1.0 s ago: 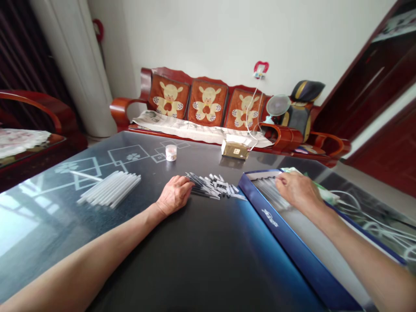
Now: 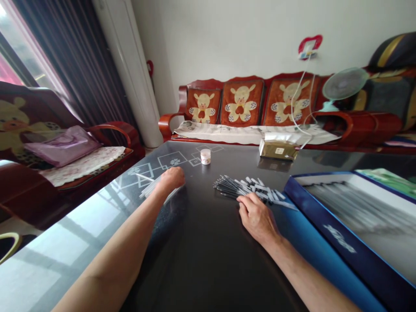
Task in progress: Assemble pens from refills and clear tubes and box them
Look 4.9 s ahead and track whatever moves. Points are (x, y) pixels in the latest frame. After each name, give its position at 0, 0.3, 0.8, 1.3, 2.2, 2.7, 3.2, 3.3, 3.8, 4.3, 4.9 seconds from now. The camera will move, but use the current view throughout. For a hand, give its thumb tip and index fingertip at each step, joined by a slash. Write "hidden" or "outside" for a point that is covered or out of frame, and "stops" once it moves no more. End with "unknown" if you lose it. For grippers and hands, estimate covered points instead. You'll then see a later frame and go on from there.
translucent pen barrel: hidden (185, 199) (197, 209) (207, 208) (210, 201) (212, 198) (216, 195) (218, 198) (220, 201) (224, 200) (224, 201)
right hand: (242, 203)/(236, 201) (244, 203)/(236, 198) (241, 203)/(236, 201) (242, 202)/(239, 206) (247, 201)/(240, 198) (240, 201)/(238, 199) (252, 194)/(246, 191) (248, 195)/(246, 192) (256, 195)/(250, 192) (273, 201)/(268, 200) (262, 203)/(260, 203)

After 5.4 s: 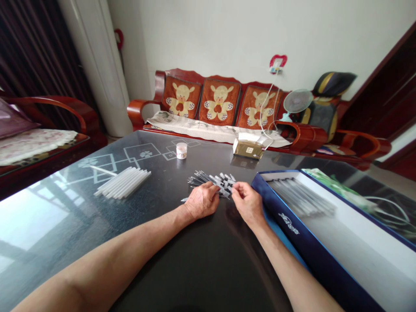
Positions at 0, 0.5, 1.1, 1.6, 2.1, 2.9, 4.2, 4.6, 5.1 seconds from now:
translucent pen barrel: (199, 195) (194, 186) (200, 190) (201, 190) (201, 191) (204, 187) stops
left hand: (216, 194)/(219, 192) (209, 182)/(212, 177) (216, 190)/(220, 186) (217, 192)/(221, 188) (218, 193)/(221, 190) (219, 190)/(220, 190) (221, 194)/(222, 194) stops
right hand: (236, 189)/(234, 188) (219, 202)/(213, 202) (226, 188)/(224, 187) (225, 188)/(224, 186) (224, 190)/(222, 188) (224, 188)/(222, 189) (225, 187)/(223, 197) stops

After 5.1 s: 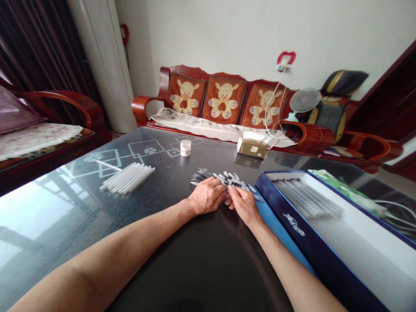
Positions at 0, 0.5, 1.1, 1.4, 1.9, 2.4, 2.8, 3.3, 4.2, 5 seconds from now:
translucent pen barrel: (210, 187) (214, 171) (208, 184) (209, 184) (209, 186) (211, 189) (212, 190) (218, 192) (226, 188) (324, 193)
translucent pen cap: hidden hidden hidden (250, 191) (242, 185) (233, 186) (230, 188) (229, 192) (230, 189) hidden
left hand: (226, 192)/(224, 194) (220, 175)/(218, 185) (219, 183)/(225, 173) (220, 185)/(226, 177) (223, 188)/(225, 181) (224, 190)/(223, 189) (223, 191)/(222, 193) (224, 192)/(219, 195) (225, 190)/(226, 185) (216, 183)/(224, 173)
right hand: (228, 185)/(227, 197) (225, 190)/(222, 197) (255, 188)/(250, 185) (251, 197)/(249, 196) (245, 188)/(242, 185) (238, 189)/(232, 185) (233, 188)/(232, 184) (233, 188)/(232, 189) (231, 190)/(228, 190) (335, 199)/(333, 201)

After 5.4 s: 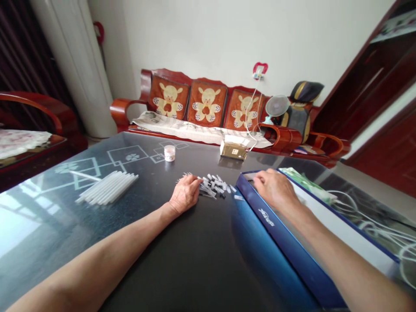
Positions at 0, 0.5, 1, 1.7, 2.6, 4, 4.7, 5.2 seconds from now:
translucent pen barrel: hidden hidden hidden (142, 184) (150, 183) (173, 184) (174, 183) (177, 184)
left hand: (199, 186)/(204, 182) (193, 183)/(197, 180) (137, 174)/(130, 163) (149, 184)/(141, 172) (151, 188)/(156, 185) (180, 182)/(188, 174) (179, 182)/(186, 177) (182, 184)/(190, 182)
right hand: (258, 179)/(257, 183) (211, 202)/(208, 204) (211, 202)/(208, 205) (212, 203)/(208, 205) (212, 201)/(208, 203) (223, 195)/(219, 191) (223, 196)/(216, 192) (223, 197)/(215, 193)

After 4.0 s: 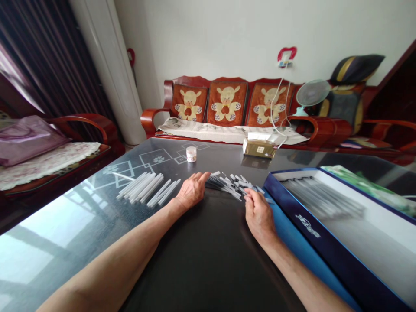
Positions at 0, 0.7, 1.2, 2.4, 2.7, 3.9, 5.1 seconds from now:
translucent pen barrel: (195, 185) (195, 184) (199, 184) hidden hidden hidden (205, 196)
left hand: (202, 182)/(210, 174) (201, 182)/(207, 178) (204, 185)/(211, 183) (222, 198)/(230, 189) (222, 198)/(230, 189) (223, 195)/(225, 188) (223, 195)/(222, 196)
right hand: (249, 197)/(243, 192) (248, 198)/(241, 194) (248, 199)/(240, 195) (254, 198)/(243, 187) (251, 196)/(242, 185) (242, 179)/(241, 180) (227, 193)/(226, 191)

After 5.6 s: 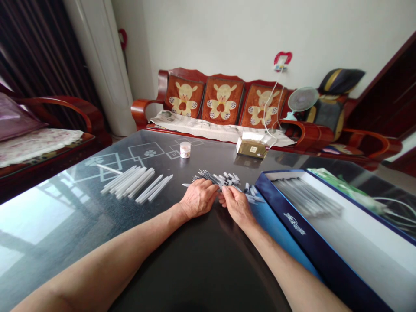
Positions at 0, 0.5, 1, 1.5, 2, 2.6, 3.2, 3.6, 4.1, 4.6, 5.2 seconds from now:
translucent pen barrel: (201, 188) (202, 188) (202, 188) (201, 188) (207, 179) (207, 171) (205, 189) (206, 188) (208, 191) (210, 192) (216, 191)
translucent pen cap: hidden hidden hidden hidden hidden hidden (247, 195) (228, 187) (224, 191) (220, 192) (224, 191)
left hand: (217, 193)/(216, 192) (218, 194)/(217, 193) (218, 195)/(217, 193) (218, 195)/(217, 195) (213, 181)/(208, 194) (210, 176)/(213, 171) (215, 192)/(216, 187) (215, 189)/(216, 187) (217, 192)/(215, 193) (216, 193)/(210, 198) (217, 193)/(212, 194)
right hand: (222, 185)/(219, 193) (222, 188)/(220, 196) (223, 187)/(221, 198) (222, 188)/(220, 198) (224, 186)/(219, 193) (228, 188)/(223, 190) (248, 198)/(245, 199) (231, 183)/(232, 182) (226, 186)/(227, 185) (222, 188)/(222, 187) (219, 191)/(222, 191)

